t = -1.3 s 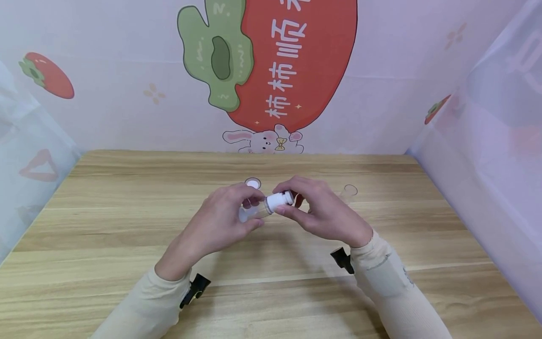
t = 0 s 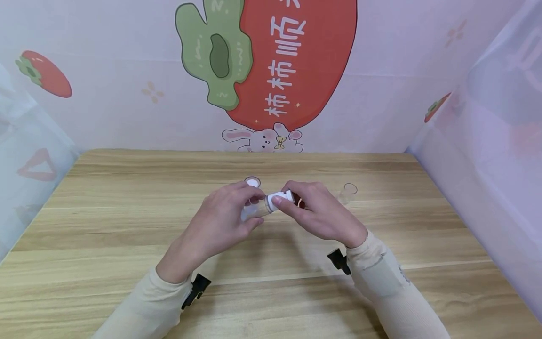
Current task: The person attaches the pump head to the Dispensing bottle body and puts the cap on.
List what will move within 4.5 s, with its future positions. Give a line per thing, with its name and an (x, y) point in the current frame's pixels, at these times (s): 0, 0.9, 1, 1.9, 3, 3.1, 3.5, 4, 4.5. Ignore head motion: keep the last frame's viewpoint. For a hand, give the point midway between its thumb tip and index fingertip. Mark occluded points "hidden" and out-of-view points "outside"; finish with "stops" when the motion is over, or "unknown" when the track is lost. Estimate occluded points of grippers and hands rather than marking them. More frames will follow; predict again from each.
right hand: (272, 207) (276, 207) (276, 207) (282, 203) (305, 186) (307, 184) (316, 180) (325, 178) (334, 174)

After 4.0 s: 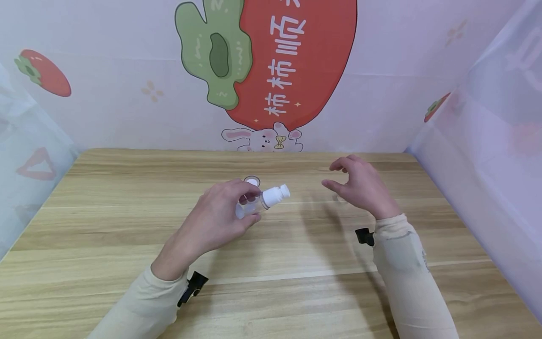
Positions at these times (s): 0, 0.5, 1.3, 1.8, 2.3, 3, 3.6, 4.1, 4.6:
clear plastic cap: (347, 192) (347, 192) (347, 192) (347, 192) (346, 193) (345, 193) (346, 193) (349, 190) (355, 181)
right hand: (324, 177) (334, 173) (343, 172) (338, 182) (337, 186) (338, 189) (339, 190) (342, 186) (346, 179)

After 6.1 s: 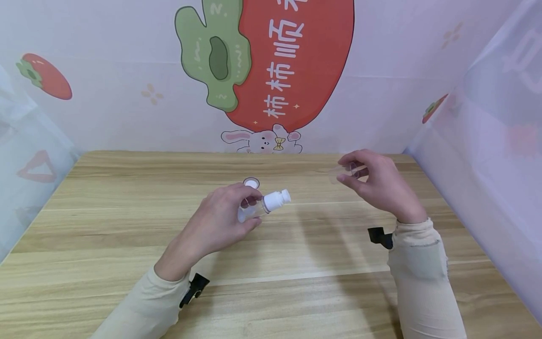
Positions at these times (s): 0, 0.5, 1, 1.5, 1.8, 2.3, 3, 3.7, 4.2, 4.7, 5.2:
clear plastic cap: (346, 171) (337, 173) (329, 178) (321, 183) (314, 186) (308, 190) (300, 194) (296, 196) (294, 197) stops
right hand: (336, 172) (332, 176) (326, 181) (318, 187) (311, 190) (304, 193) (297, 197) (292, 199) (290, 199) (288, 201) (286, 202)

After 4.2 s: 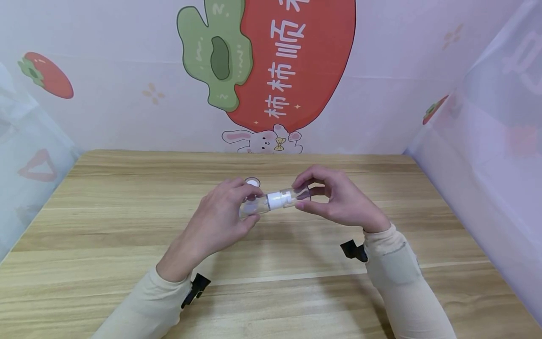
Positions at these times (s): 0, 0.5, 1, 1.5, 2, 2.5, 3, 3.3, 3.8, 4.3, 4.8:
clear plastic cap: (295, 197) (293, 197) (291, 198) (288, 200) (286, 201) (284, 202) (284, 201) (282, 201) (282, 200) (283, 198) (281, 195)
right hand: (291, 199) (289, 201) (287, 202) (284, 204) (281, 206) (279, 206) (279, 206) (278, 205) (277, 204) (278, 202) (279, 197)

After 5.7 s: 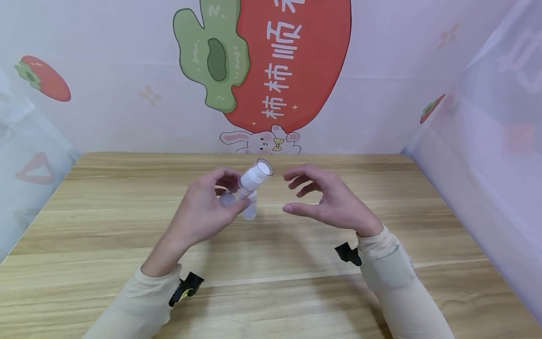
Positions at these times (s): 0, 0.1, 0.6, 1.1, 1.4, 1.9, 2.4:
clear dispensing bottle body: (235, 194) (231, 192) (224, 186) (219, 189) (218, 191) (217, 197) hidden
white pump head: (255, 175) (251, 172) (233, 167) (221, 169) (217, 172) (215, 179) hidden
clear plastic cap: (257, 174) (253, 171) (234, 165) (221, 167) (217, 170) (215, 177) hidden
left hand: (242, 192) (239, 190) (228, 182) (222, 183) (219, 187) (217, 191) unknown

